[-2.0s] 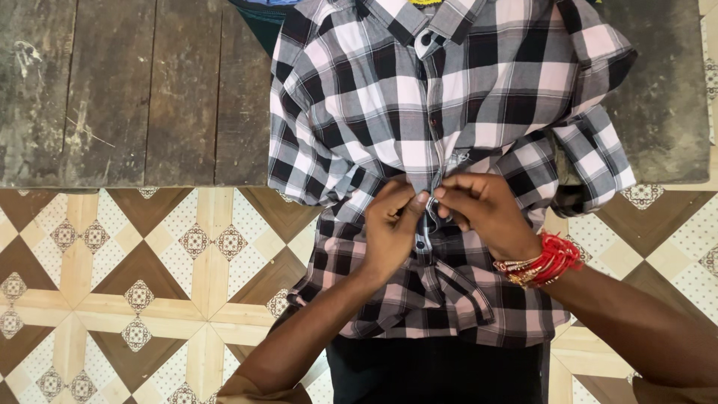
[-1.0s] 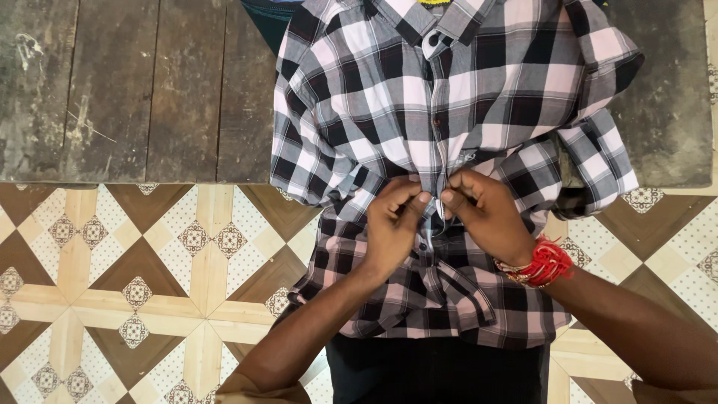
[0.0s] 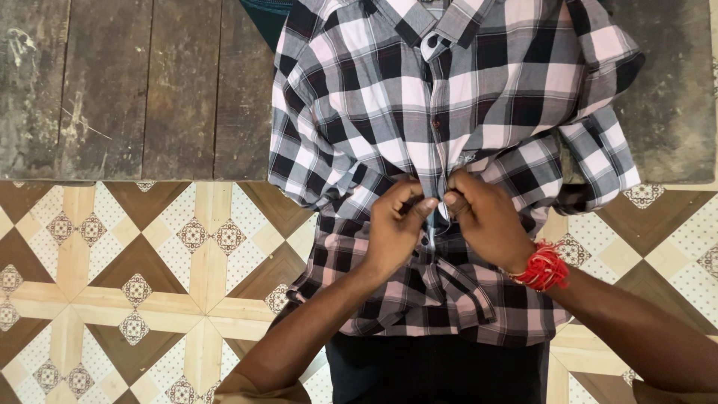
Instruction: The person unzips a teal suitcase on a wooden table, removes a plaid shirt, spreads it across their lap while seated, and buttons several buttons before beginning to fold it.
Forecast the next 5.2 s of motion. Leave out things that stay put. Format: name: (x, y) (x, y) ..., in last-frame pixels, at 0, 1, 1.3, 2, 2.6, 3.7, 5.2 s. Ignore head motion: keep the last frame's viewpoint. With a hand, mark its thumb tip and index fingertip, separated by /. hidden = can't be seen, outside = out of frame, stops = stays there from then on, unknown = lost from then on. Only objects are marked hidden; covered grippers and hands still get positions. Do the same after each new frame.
pink and black plaid shirt: (439, 167) (435, 170) (434, 170) (435, 172) (436, 173) (437, 177) (442, 225)
left hand: (437, 202)/(431, 203) (425, 191)/(424, 191) (425, 192)/(423, 194) (429, 196)/(427, 198) (428, 196)/(426, 199) (431, 206)/(429, 209) (437, 230)/(415, 227)
right hand: (441, 193)/(451, 198) (431, 205)/(440, 196) (435, 203)/(447, 196) (437, 205)/(447, 196) (439, 200)/(444, 193) (456, 189)/(463, 164) (444, 213)/(456, 200)

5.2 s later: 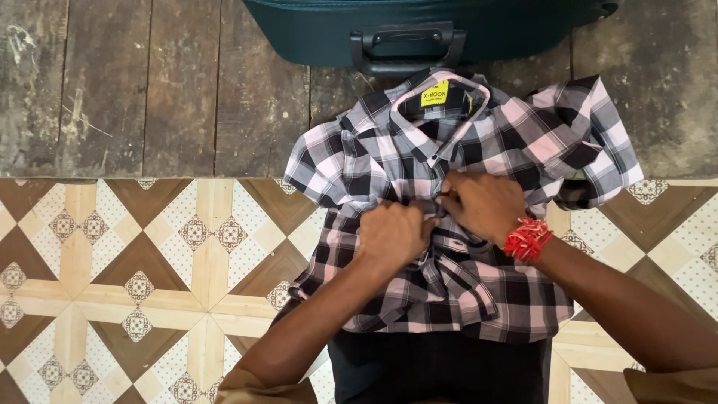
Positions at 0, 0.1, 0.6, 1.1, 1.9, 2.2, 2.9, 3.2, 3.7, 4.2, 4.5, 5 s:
left hand: (435, 220)/(413, 218) (433, 218)/(412, 218) (438, 204)/(411, 214) (428, 193)/(427, 190) (433, 198)/(421, 206) (434, 197)/(421, 207) (433, 198)/(417, 208) (427, 192)/(421, 203) (427, 195)/(424, 207) (438, 199)/(424, 209) (437, 199)/(430, 207) (431, 194)/(430, 203)
right hand: (442, 204)/(454, 191) (446, 198)/(453, 195) (442, 199)/(442, 193) (442, 189)/(442, 187) (447, 183)/(444, 186) (447, 186)/(448, 191) (445, 187)/(449, 192) (445, 187)/(443, 196) (442, 190)/(434, 189) (441, 190)/(440, 189) (444, 187)/(439, 192) (443, 185)/(438, 185)

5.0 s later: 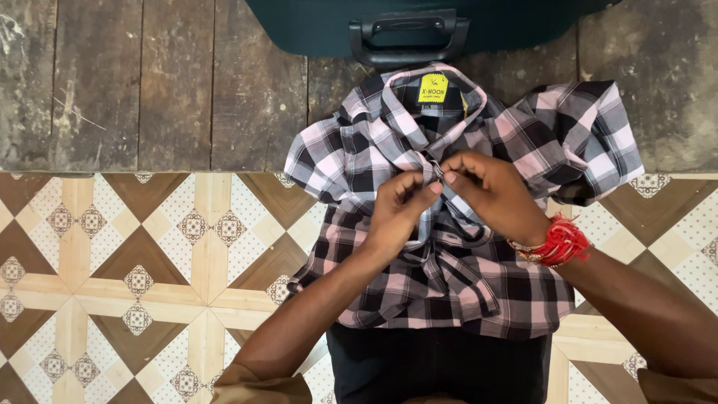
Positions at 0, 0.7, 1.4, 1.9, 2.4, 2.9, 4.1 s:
left hand: (435, 187)/(433, 196) (422, 187)/(425, 190) (431, 191)/(422, 199) (430, 187)/(421, 194) (433, 200)/(428, 200) (433, 202)/(421, 185) (432, 184)/(420, 175)
right hand: (447, 178)/(441, 177) (442, 181)/(438, 175) (443, 182)/(441, 174) (438, 190)/(436, 189) (460, 173)/(452, 176) (454, 199)/(444, 179) (439, 187)/(456, 172)

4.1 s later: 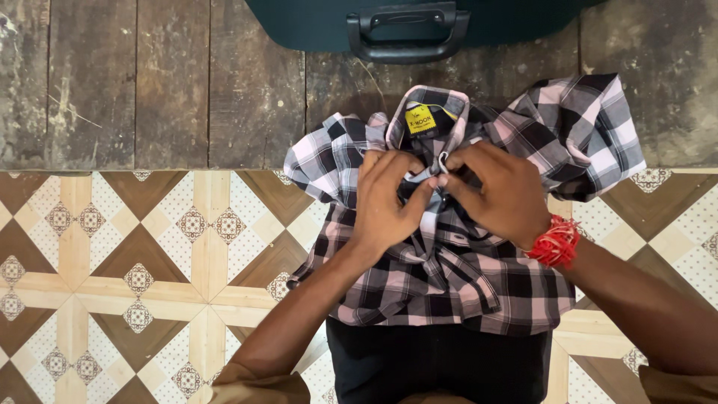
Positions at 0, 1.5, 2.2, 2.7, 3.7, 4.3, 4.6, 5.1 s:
left hand: (431, 180)/(419, 171) (430, 187)/(424, 185) (436, 194)/(431, 184) (439, 201)/(438, 183) (436, 189)/(430, 185) (430, 192)/(425, 181) (436, 199)/(434, 188) (440, 191)/(438, 187)
right hand: (438, 183)/(455, 168) (444, 175)/(446, 176) (448, 171)/(447, 180) (452, 180)/(451, 176) (454, 170)/(454, 175) (449, 176)/(448, 191) (450, 182)/(446, 195) (451, 180)/(444, 189)

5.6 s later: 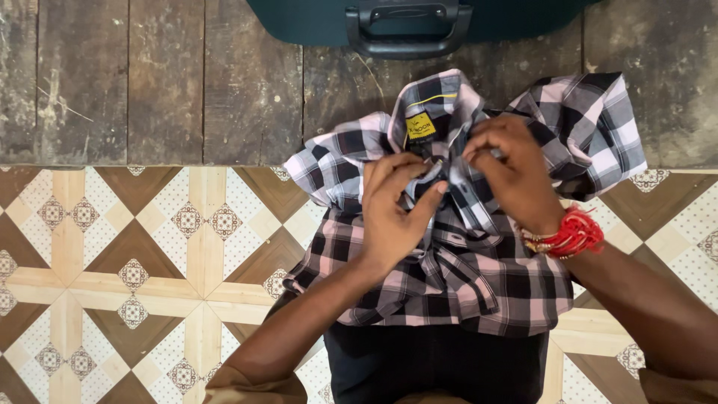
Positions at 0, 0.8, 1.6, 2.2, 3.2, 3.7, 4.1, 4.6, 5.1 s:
pink and black plaid shirt: (439, 227) (439, 224) (443, 222) (442, 221) (440, 212) (444, 200) (448, 92) (435, 77) (432, 102)
left hand: (437, 186)/(424, 168) (399, 170)/(392, 151) (375, 143)/(374, 128) (354, 147)/(348, 152) (360, 136)/(338, 110) (370, 108)/(366, 108) outside outside outside
right hand: (471, 155)/(465, 158) (468, 147)/(476, 141) (528, 126)/(524, 123) (530, 112)/(540, 108) (489, 126)/(504, 86) (524, 91)/(530, 69) outside outside outside

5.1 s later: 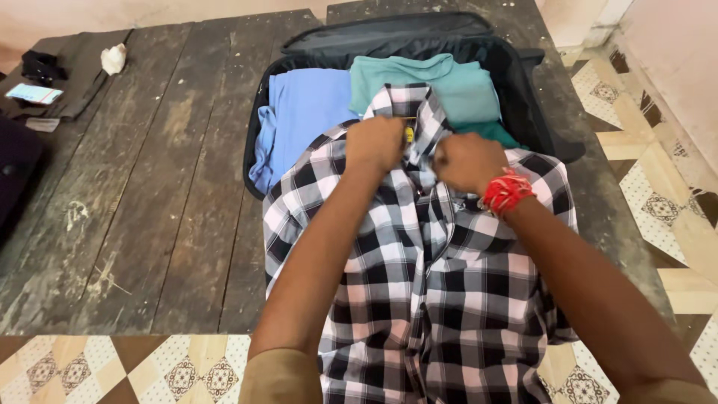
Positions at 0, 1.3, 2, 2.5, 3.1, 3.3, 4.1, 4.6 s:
pink and black plaid shirt: (426, 281) (433, 246) (434, 278) (435, 292) (430, 283) stops
left hand: (395, 134)/(395, 131) (298, 284)/(282, 277) (412, 372)/(397, 335) (396, 365)/(391, 377) (405, 376)/(398, 360) (396, 368)/(392, 355) (393, 361)/(386, 352) (393, 362)/(388, 351)
right hand: (437, 162)/(445, 157) outside/(428, 383) (436, 355)/(418, 349) (433, 369)/(424, 351) outside/(403, 360) (414, 392)/(410, 353) (427, 370)/(421, 360) (427, 372)/(423, 371)

